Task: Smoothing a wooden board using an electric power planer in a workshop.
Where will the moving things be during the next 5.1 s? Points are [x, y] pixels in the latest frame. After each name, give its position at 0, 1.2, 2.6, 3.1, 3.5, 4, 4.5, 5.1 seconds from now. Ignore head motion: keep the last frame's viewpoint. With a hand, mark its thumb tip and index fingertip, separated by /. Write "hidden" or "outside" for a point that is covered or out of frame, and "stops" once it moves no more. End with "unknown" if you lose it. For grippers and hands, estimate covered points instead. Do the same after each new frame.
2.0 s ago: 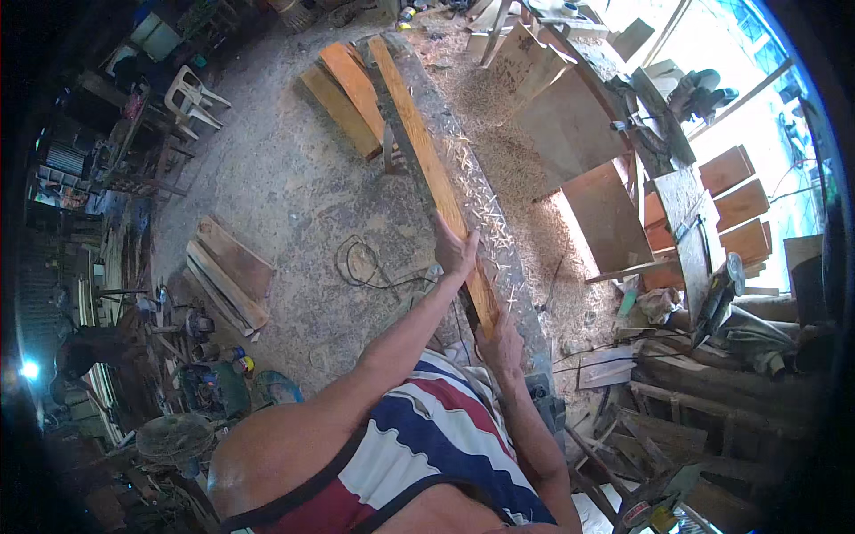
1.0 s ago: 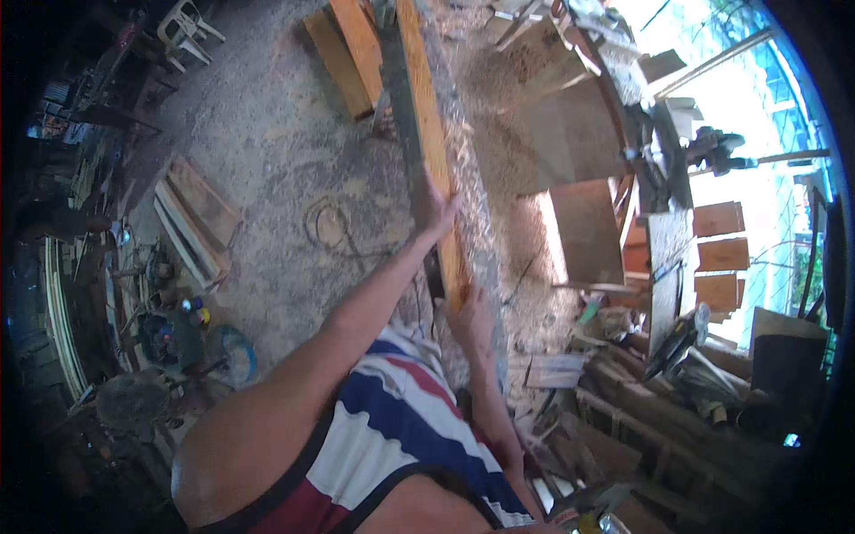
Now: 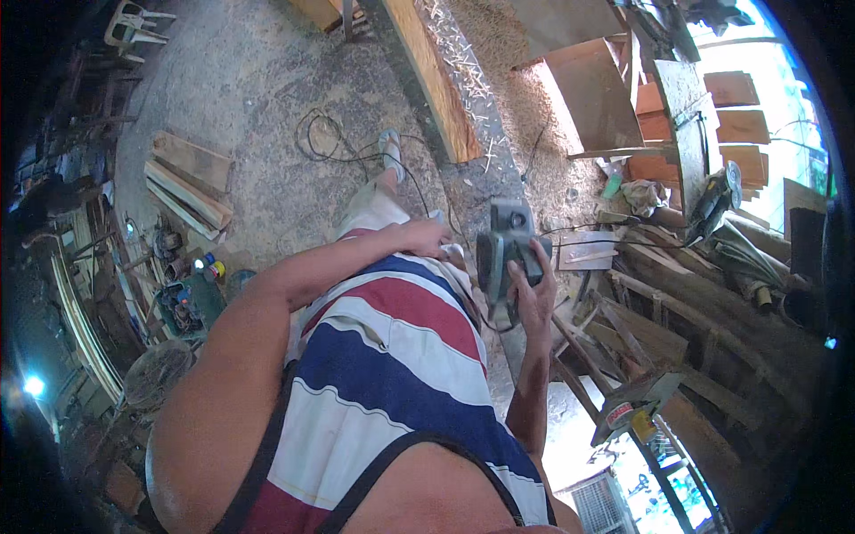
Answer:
corded electric planer: [510, 260] [465, 138] outside outside outside outside outside outside
left hand: [443, 263]/[446, 245] [311, 209]/[304, 218] [268, 103]/[283, 125] [274, 127]/[280, 147] [272, 94]/[279, 112] [247, 53]/[262, 73] [261, 71]/[271, 90] [249, 65]/[259, 83]
right hand: [515, 268]/[528, 247] [470, 177]/[479, 152] outside [408, 44]/[419, 26] outside outside outside outside

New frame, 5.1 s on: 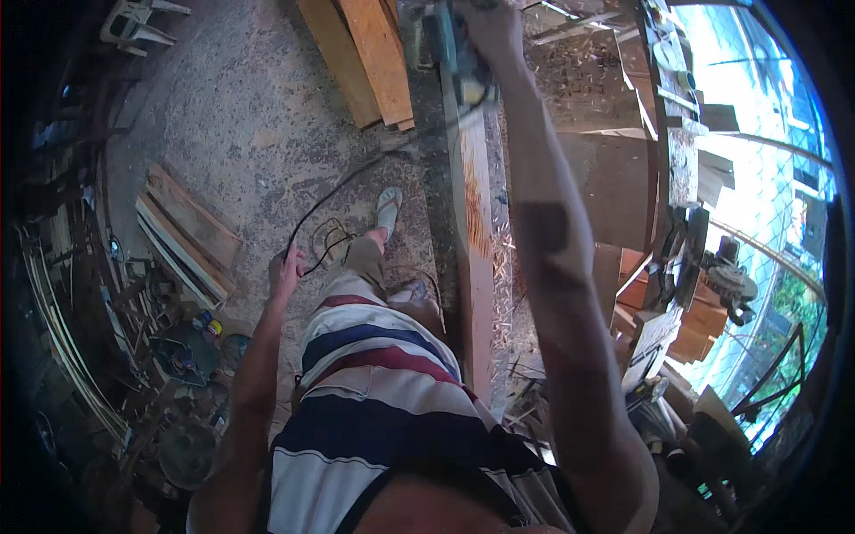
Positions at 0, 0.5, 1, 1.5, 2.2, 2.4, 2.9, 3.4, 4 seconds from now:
corded electric planer: [461, 37] [491, 380] [457, 458] [404, 419] [391, 392] [397, 391] [398, 389] [426, 427] [480, 437]
left hand: [293, 243]/[303, 262] [302, 295]/[301, 286] [369, 342]/[371, 334] [311, 405]/[308, 392] [326, 428]/[337, 420] [325, 428]/[335, 419] [329, 427]/[339, 417] [324, 396]/[332, 388] [326, 385]/[327, 382]
right hand: [458, 10]/[462, 5] [486, 391]/[502, 369] [454, 462]/[474, 451] [405, 423]/[420, 412] [381, 391]/[392, 383] [385, 391]/[397, 383] [386, 389]/[397, 380] [414, 434]/[426, 424] [475, 445]/[487, 434]

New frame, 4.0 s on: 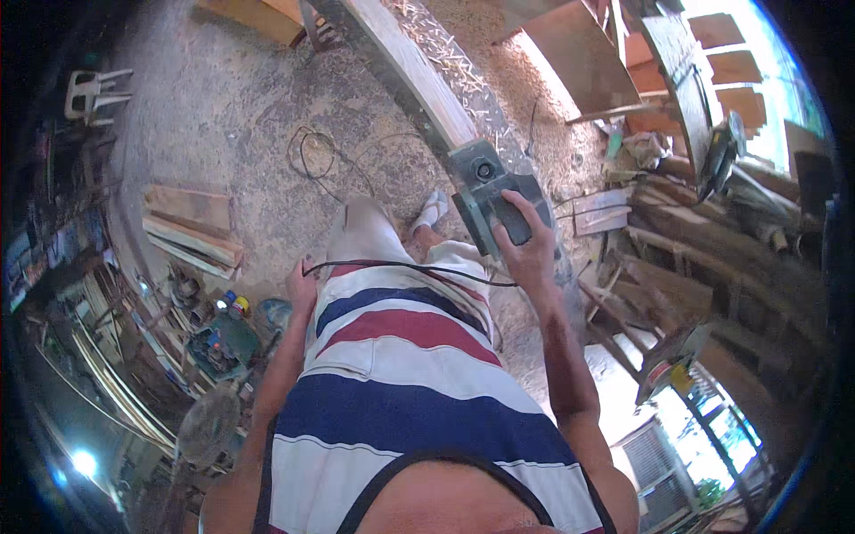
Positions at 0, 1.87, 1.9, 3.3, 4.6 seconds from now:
corded electric planer: [497, 200] [502, 194] [500, 188] outside outside
left hand: [310, 264]/[313, 263] [339, 254]/[338, 260] [337, 251]/[337, 256] [244, 190]/[253, 184] [187, 130]/[193, 130]
right hand: [496, 220]/[506, 191] [503, 213]/[509, 180] [501, 211]/[508, 178] outside outside

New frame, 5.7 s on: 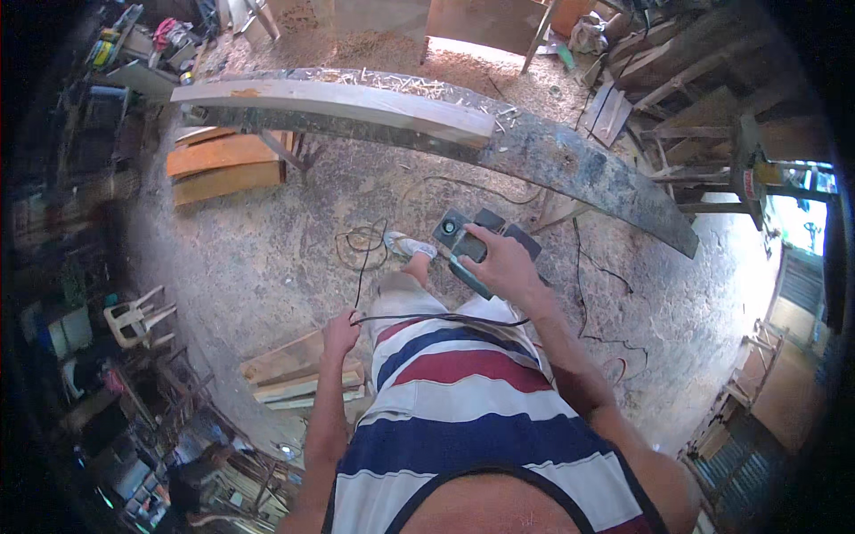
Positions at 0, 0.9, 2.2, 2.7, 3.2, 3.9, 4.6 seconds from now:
corded electric planer: [478, 247] [505, 252] [517, 255] [519, 237] [544, 164] [454, 111] [444, 109]
left hand: [358, 318]/[354, 312] [458, 346]/[455, 332] [469, 350]/[471, 335] [462, 329]/[465, 318] [428, 300]/[428, 293] [449, 298]/[457, 303] [416, 290]/[424, 291]
right hand: [466, 262]/[471, 231] [496, 251]/[504, 235] [507, 256]/[508, 241] [516, 252]/[516, 231] [559, 178]/[549, 149] [469, 120]/[453, 100] [458, 117]/[440, 98]

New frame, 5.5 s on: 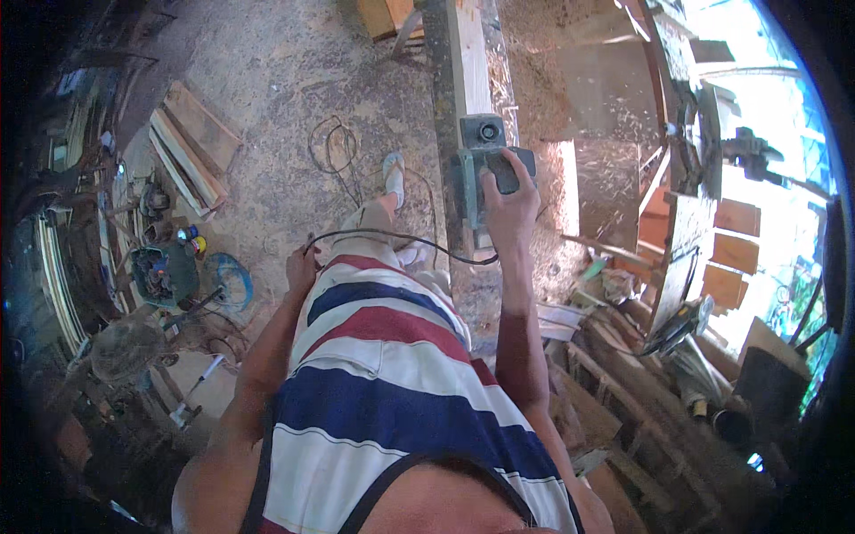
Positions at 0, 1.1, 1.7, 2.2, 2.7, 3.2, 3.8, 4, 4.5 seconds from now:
corded electric planer: [493, 167] [468, 7] outside outside [479, 48] [390, 340] [381, 370] [387, 380] [394, 324]
left hand: [312, 245]/[317, 250] [288, 159]/[292, 164] [278, 82]/[287, 81] [287, 7]/[298, 15] [279, 60]/[287, 47] [398, 118]/[428, 93] [431, 215]/[456, 214] [352, 224]/[360, 214] [306, 299]/[315, 293]
right hand: [487, 174]/[503, 155] outside outside outside [487, 29]/[505, 40] [397, 333]/[420, 337] [372, 365]/[394, 361] [376, 363]/[397, 358] [384, 317]/[404, 311]

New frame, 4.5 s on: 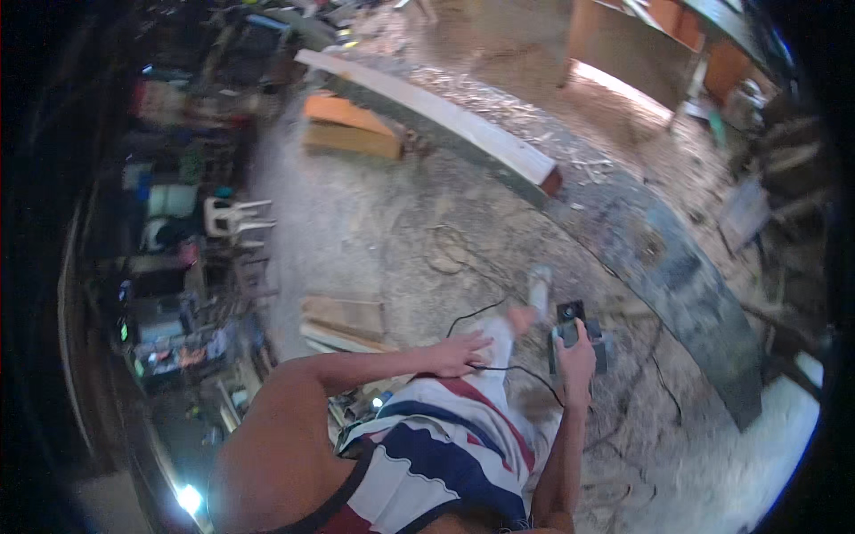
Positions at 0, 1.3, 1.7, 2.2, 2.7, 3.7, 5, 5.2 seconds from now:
corded electric planer: [576, 340] [584, 336] [587, 326] [586, 325] [577, 320] [556, 177] stops
left hand: [473, 374]/[483, 365] [478, 393]/[488, 383] [475, 393]/[485, 382] [467, 392]/[478, 383] [475, 390]/[483, 380] [472, 336]/[475, 338] [469, 309]/[470, 310] [466, 303]/[467, 301]
right hand: [558, 340]/[578, 320] [574, 326]/[584, 329] [578, 319]/[589, 312] [575, 320]/[587, 307] [561, 321]/[574, 305] [569, 195]/[564, 159] [566, 193]/[557, 156] [578, 207]/[568, 166]

